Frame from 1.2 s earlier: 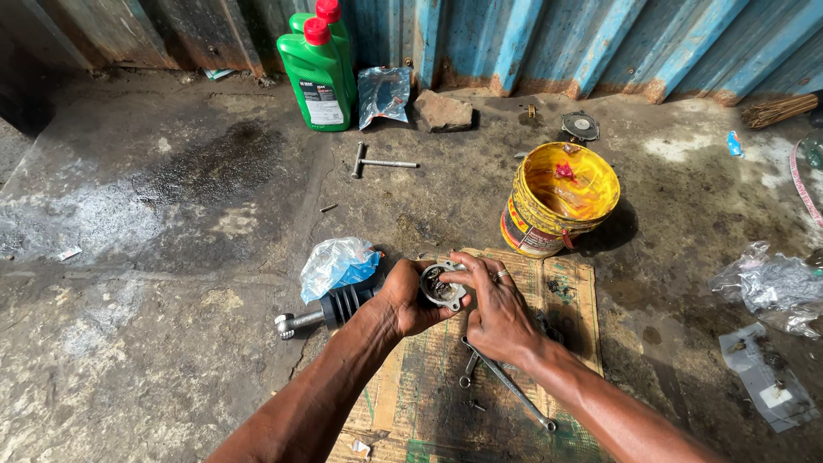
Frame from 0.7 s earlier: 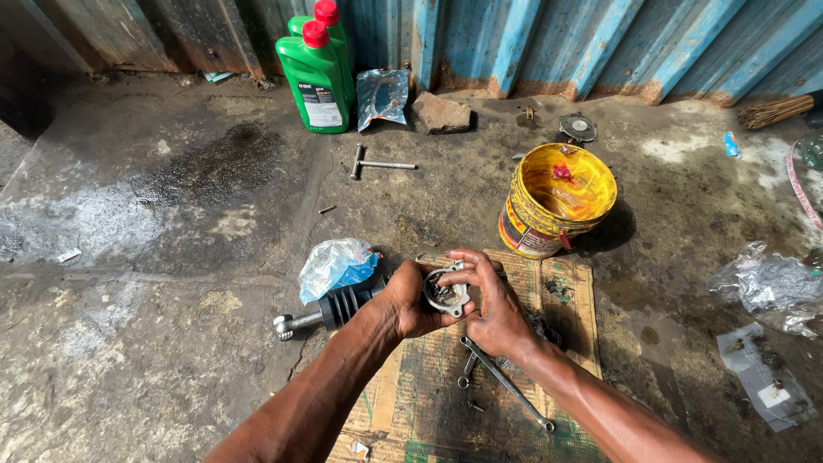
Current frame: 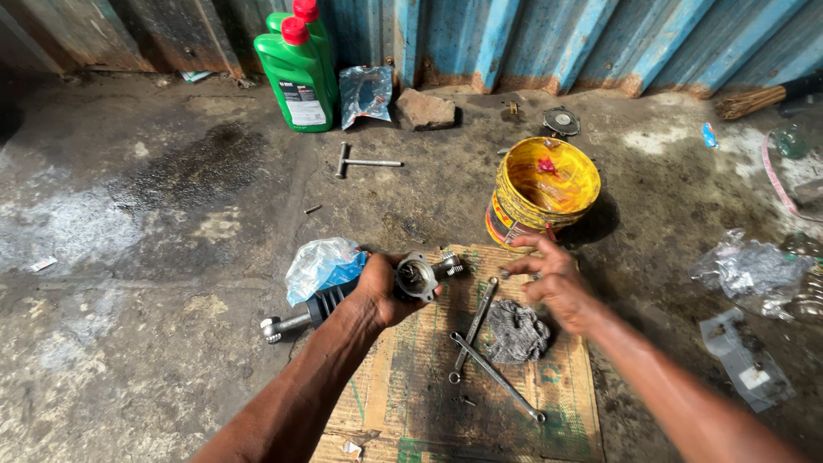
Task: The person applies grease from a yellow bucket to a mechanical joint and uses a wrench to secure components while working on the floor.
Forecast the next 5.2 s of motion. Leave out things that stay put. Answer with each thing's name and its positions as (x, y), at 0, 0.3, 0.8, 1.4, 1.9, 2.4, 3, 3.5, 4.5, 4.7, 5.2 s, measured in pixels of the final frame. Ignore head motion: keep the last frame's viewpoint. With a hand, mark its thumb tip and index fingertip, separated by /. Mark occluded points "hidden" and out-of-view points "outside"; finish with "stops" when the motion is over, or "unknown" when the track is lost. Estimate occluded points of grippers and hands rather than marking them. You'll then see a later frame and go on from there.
left hand: (401, 261)/(424, 259) (406, 259)/(426, 261) (414, 259)/(433, 264) (421, 261)/(440, 267) (413, 254)/(439, 263) (407, 247)/(429, 250) (412, 249)/(434, 256) (401, 246)/(426, 251) (389, 243)/(411, 247) (396, 239)/(417, 246) (397, 241)/(418, 247)
right hand: (530, 299)/(511, 245) (588, 325)/(568, 271) (591, 337)/(566, 288) (562, 305)/(555, 272) (522, 347)/(534, 327) (447, 295)/(429, 261) (452, 296)/(425, 268) (466, 291)/(440, 264) (562, 312)/(534, 275) (563, 348)/(574, 300) (572, 359)/(569, 343)

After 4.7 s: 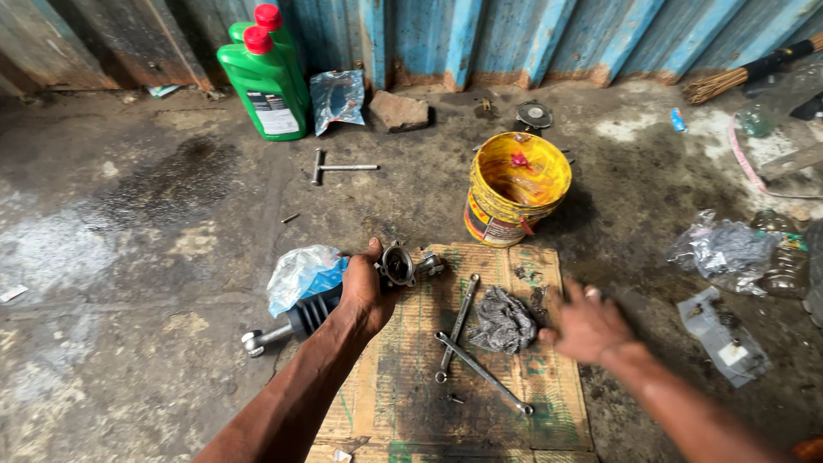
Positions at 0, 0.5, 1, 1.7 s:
crumpled grey rag: (504, 322) (504, 322) (486, 317) (496, 314)
right hand: (546, 337)/(554, 288) (556, 346)/(552, 331) (512, 331)/(500, 321) (510, 348)/(525, 326)

